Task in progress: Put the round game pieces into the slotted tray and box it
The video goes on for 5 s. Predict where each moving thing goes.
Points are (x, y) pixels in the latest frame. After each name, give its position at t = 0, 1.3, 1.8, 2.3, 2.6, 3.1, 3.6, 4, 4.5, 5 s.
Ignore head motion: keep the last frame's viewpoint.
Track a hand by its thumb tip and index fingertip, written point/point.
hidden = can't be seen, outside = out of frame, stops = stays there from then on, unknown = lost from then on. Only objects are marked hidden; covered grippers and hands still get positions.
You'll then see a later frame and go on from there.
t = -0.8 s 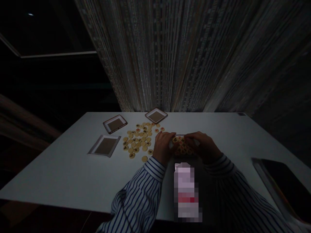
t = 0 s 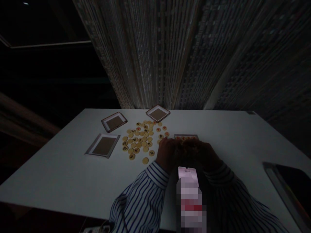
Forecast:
left hand: (182, 150)/(182, 143) (177, 145)/(179, 144) (176, 146)/(178, 146) (172, 146)/(175, 146) stops
right hand: (184, 146)/(181, 145) (182, 150)/(177, 146) (180, 151)/(179, 148) (180, 154)/(182, 151) (180, 154)/(181, 152) (180, 155)/(180, 152) (179, 155)/(179, 152) (179, 155)/(179, 152) (180, 155)/(180, 152) (198, 140)/(195, 140)

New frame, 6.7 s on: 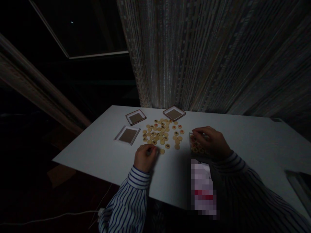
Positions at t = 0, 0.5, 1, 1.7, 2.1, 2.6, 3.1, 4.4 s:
round cream game piece: (151, 146) (151, 146) (151, 146) (151, 146) (151, 146) (152, 146) (160, 144) (185, 142)
left hand: (155, 148)/(155, 148) (148, 147)/(146, 144) (152, 149)/(149, 144) (151, 149)/(149, 144) (151, 149)/(149, 144) (152, 148)/(150, 143) (161, 147)/(158, 141) (185, 144)/(184, 137)
right hand: (194, 133)/(192, 133) (178, 134)/(177, 135) (167, 143)/(168, 145) (168, 145)/(167, 146) (172, 144)/(170, 143) (179, 143)/(177, 141) (188, 142)/(186, 141) (201, 140)/(198, 140)

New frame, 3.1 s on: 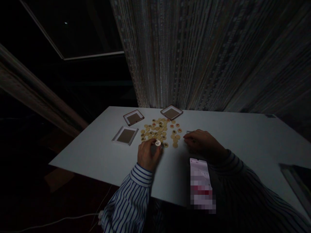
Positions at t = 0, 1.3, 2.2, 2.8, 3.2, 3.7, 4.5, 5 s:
round cream game piece: (158, 143) (183, 140) (189, 135) (187, 141) (186, 143) hidden hidden hidden
left hand: (159, 146)/(156, 140) (183, 142)/(182, 136) (188, 139)/(187, 131) (189, 142)/(190, 135) (191, 143)/(190, 136) (190, 138)/(190, 136) (188, 138)/(190, 136) (187, 138)/(188, 136)
right hand: (186, 140)/(183, 140) (198, 137)/(196, 138) (201, 134)/(198, 134) (197, 137)/(193, 135) (196, 137)/(193, 137) (196, 137)/(192, 134) (193, 140)/(188, 138) (194, 142)/(191, 141)

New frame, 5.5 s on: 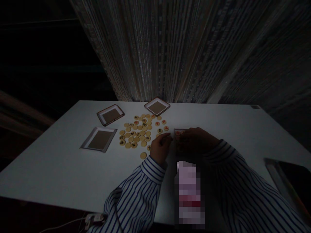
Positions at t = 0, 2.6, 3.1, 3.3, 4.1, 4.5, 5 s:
left hand: (170, 138)/(171, 134) (171, 139)/(172, 136) (172, 140)/(173, 137) (176, 145)/(175, 138) (178, 153)/(178, 141) stops
right hand: (182, 143)/(181, 142) (182, 143)/(180, 143) (194, 137)/(190, 133) (205, 137)/(202, 135) (202, 143)/(197, 139) stops

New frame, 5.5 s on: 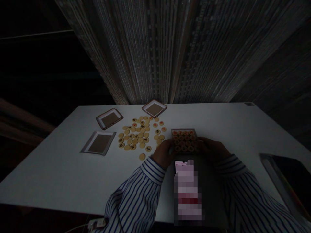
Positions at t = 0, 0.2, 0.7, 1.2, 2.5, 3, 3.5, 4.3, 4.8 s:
left hand: (175, 152)/(175, 141) (174, 149)/(174, 141) (174, 149)/(174, 141) (173, 149)/(175, 141) (124, 130)/(126, 126) (124, 136)/(127, 129) (121, 135)/(124, 128) (119, 135)/(121, 127) (115, 133)/(117, 126)
right hand: (199, 142)/(195, 138) (200, 141)/(197, 138) (201, 140)/(198, 139) (201, 140)/(198, 139) (161, 134)/(160, 134) (139, 136)/(139, 135) (137, 138)/(137, 136) (135, 137)/(138, 136) (133, 136)/(137, 135)

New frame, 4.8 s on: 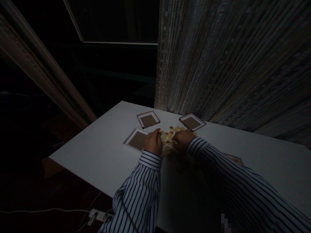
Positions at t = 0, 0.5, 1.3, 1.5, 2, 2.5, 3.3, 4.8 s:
round cream game piece: hidden hidden (180, 141) (181, 143) (186, 141) (210, 143) (235, 144) (253, 144)
left hand: (158, 136)/(160, 129) (159, 134)/(160, 130) (181, 142)/(178, 139) (181, 143)/(178, 139) (187, 143)/(184, 139) (213, 146)/(207, 142) (238, 144)/(231, 140) (258, 145)/(248, 141)
right hand: (173, 144)/(174, 143) (176, 142)/(173, 137) (181, 145)/(177, 138) (182, 147)/(178, 138) (210, 142)/(205, 135) (239, 151)/(228, 145) (260, 151)/(247, 144) (259, 147)/(250, 143)

